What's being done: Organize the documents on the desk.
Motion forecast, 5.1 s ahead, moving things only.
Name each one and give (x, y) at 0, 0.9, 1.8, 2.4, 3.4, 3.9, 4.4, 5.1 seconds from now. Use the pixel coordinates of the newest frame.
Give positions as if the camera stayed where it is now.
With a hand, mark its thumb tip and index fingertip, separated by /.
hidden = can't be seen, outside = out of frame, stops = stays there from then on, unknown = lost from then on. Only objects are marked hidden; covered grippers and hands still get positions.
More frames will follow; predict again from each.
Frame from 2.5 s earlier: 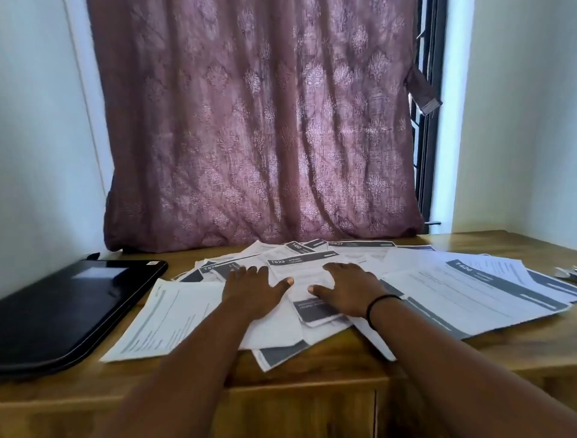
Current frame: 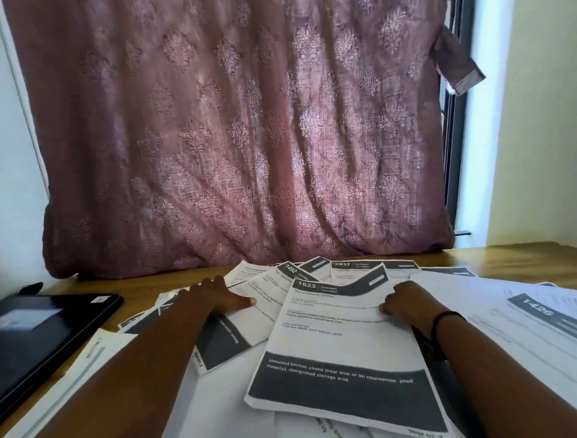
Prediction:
printed sheet numbered 1623: (343, 343) (307, 316) outside hidden hidden hidden hidden hidden
printed sheet numbered 1492: (257, 307) (151, 207) (60, 416) outside outside (47, 400) stops
plain white text sheet: (194, 397) (194, 397) (180, 392) (171, 388) (406, 173) (297, 312) (236, 344) (255, 362)
plain white text sheet: hidden hidden hidden (388, 348) (388, 348) (388, 348) (388, 348) (363, 358)
left hand: (257, 299)/(219, 277) (93, 215)/(98, 221) outside/(31, 414) outside (28, 422)/(40, 386) (269, 305)/(268, 315) (169, 336)/(182, 319) (192, 331)/(194, 309)
right hand: (381, 300)/(387, 307) (352, 280)/(350, 280) (174, 328)/(160, 329) outside/(157, 430) (440, 162)/(449, 160) (304, 343)/(295, 330) (312, 357)/(347, 340) (303, 331)/(322, 316)

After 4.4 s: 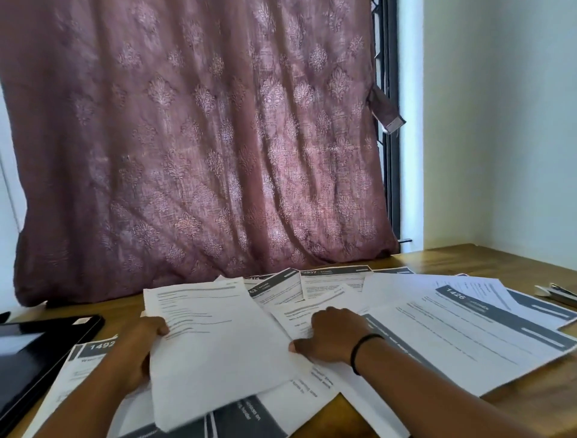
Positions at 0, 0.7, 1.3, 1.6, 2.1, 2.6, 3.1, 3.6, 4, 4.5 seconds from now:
plain white text sheet: (221, 348) (236, 362) (249, 369) (234, 418) (167, 415) (139, 416) hidden hidden hidden hidden
plain white text sheet: (329, 312) (321, 345) (313, 341) (274, 342) (225, 352) (231, 339) (243, 358) (276, 363) (294, 394) (294, 394)
printed sheet numbered 1426: (464, 336) (464, 336) (464, 336) (464, 336) (464, 336) (464, 336) (450, 330) (443, 311) (354, 309) (180, 367)
left hand: (166, 338)/(175, 325) (185, 335)/(185, 316) (197, 329)/(203, 320) (201, 303)/(209, 314) (170, 303)/(175, 305) (182, 310)/(188, 310) (202, 348)/(203, 325) (231, 342)/(213, 293) (233, 270)/(247, 308) (129, 319)/(150, 340)
right hand: (289, 342)/(316, 329) (280, 325)/(295, 312) (268, 297)/(274, 305) (185, 320)/(190, 318) (264, 295)/(282, 302) (267, 298)/(265, 296) (347, 357)/(370, 333) (416, 306)/(413, 317) (321, 347)/(307, 341) outside

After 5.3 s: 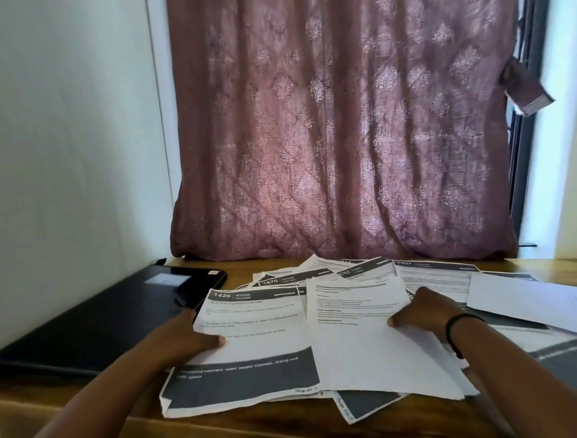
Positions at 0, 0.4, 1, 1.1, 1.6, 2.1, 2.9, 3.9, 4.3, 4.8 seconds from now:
plain white text sheet: (374, 339) (383, 331) (445, 334) (445, 334) (459, 327) (486, 342) (534, 384) hidden hidden hidden
printed sheet numbered 1426: (248, 348) (246, 340) (196, 338) (201, 337) (226, 311) stops
plain white text sheet: (527, 300) (527, 300) (527, 300) (527, 300) (527, 300) outside (406, 344) (330, 336) (330, 340) (338, 336)
printed sheet numbered 2946: (365, 402) (365, 402) (365, 402) (365, 402) (365, 402) (365, 402) (365, 402) (365, 402) (365, 402) (434, 331)
left hand: (228, 335)/(218, 313) (215, 342)/(215, 334) (176, 338)/(159, 308) (195, 321)/(164, 291) (380, 300)/(379, 296) (388, 310)/(394, 304) (381, 295)/(381, 299) (309, 306)/(309, 293) (312, 321)/(306, 297) (310, 314)/(308, 284)
right hand: (389, 326)/(409, 310) (405, 319)/(415, 315) (472, 307)/(484, 302) (465, 307)/(473, 304) (475, 296)/(475, 305) (526, 319)/(538, 318) (485, 327)/(483, 328) (469, 312)/(473, 301) (499, 307)/(526, 326) (454, 325)/(487, 316)

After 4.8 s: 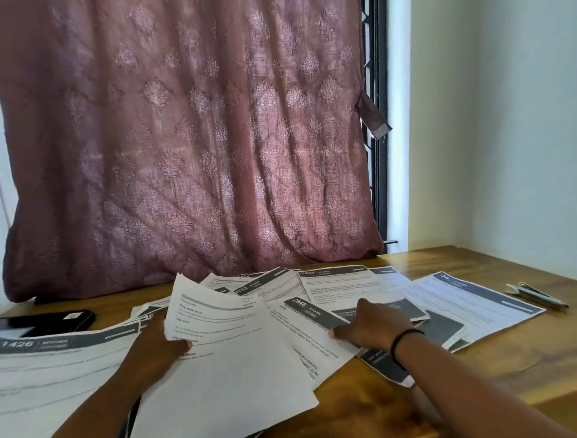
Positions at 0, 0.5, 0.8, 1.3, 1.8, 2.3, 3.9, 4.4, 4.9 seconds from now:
plain white text sheet: (230, 361) (226, 367) (229, 366) (239, 347) (240, 351) (239, 352) (255, 349) (252, 363) (238, 354)
printed sheet numbered 2946: (311, 339) (323, 334) (382, 319) (360, 307) (369, 309) (388, 297) (476, 337) (404, 305) (404, 305)
printed sheet numbered 2937: (347, 291) (347, 291) (347, 291) (347, 291) (347, 291) (335, 243) (481, 278) hidden hidden
left hand: (191, 347)/(189, 313) (191, 344)/(182, 313) (193, 345)/(186, 301) (202, 334)/(181, 289) (200, 342)/(186, 294) (199, 341)/(183, 298) (228, 356)/(199, 307) (212, 340)/(205, 292) (193, 331)/(213, 323)
right hand: (329, 328)/(356, 312) (376, 294)/(375, 287) (421, 261)/(413, 262) (362, 245)/(364, 229) (380, 301)/(389, 289) (398, 272)/(401, 275) (509, 318)/(515, 320) (365, 296)/(376, 296) (318, 302)/(332, 294)

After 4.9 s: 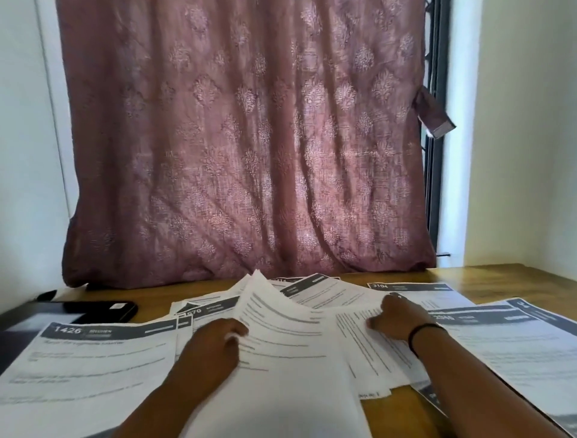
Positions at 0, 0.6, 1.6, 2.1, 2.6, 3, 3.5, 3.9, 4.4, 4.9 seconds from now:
printed sheet numbered 1426: (86, 379) (86, 379) (86, 379) (86, 379) (86, 379) (86, 379) (86, 379) (90, 405) (96, 404) (110, 410)
plain white text sheet: (279, 370) (260, 366) (289, 431) (227, 409) hidden hidden hidden hidden hidden hidden
plain white text sheet: (374, 348) (381, 323) (329, 327) (311, 332) (298, 344) (331, 348) (348, 402) stops
printed sheet numbered 1670: (207, 316) (207, 316) (207, 316) (207, 316) (207, 316) (207, 316) (207, 316) (244, 348) (239, 345) (176, 303)
left hand: (232, 337)/(253, 331) (214, 328)/(225, 316) (249, 301)/(276, 322) (251, 346)/(262, 328) (251, 332)/(249, 310) (255, 320)/(227, 287) (252, 337)/(253, 330) (47, 367)/(4, 346) (19, 432)/outside (34, 419)/(3, 418)
right hand: (364, 318)/(379, 309) (412, 309)/(412, 308) (341, 257)/(347, 226) (324, 298)/(347, 273) (343, 338)/(326, 311) (341, 315)/(337, 315) (351, 308)/(356, 281) outside/(214, 385) (221, 379)/(237, 396) (133, 353)/(144, 358)

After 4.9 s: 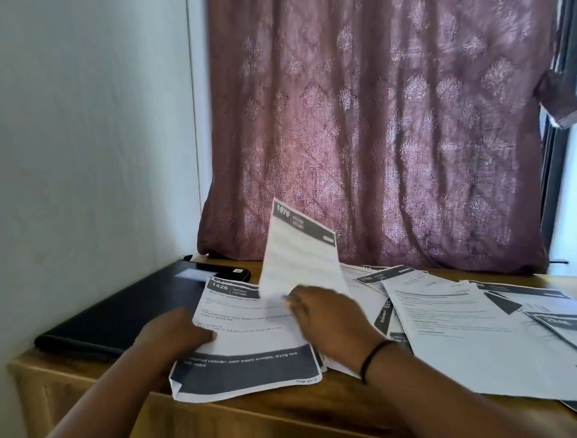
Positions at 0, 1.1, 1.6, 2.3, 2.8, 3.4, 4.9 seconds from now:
printed sheet numbered 1426: (248, 339) (243, 281) stops
plain white text sheet: (473, 334) (473, 334) (473, 334) (473, 334) (485, 386) hidden hidden
printed sheet numbered 1670: (302, 266) (244, 342) (235, 339) (275, 318) stops
plain white text sheet: (361, 289) (338, 291) (341, 289) (388, 294) (464, 312) (453, 336) (401, 357)
left hand: (215, 329)/(196, 325) (195, 313)/(200, 293) (190, 313)/(187, 291) (327, 239)/(369, 278) (418, 313)/(417, 295) (423, 299)/(393, 291) (400, 334)/(375, 306)
right hand: (288, 292)/(289, 299) (345, 308)/(349, 308) (353, 349)/(360, 334) (439, 332)/(417, 324) (526, 356)/(517, 360) (503, 329)/(507, 325) (453, 317)/(464, 320)

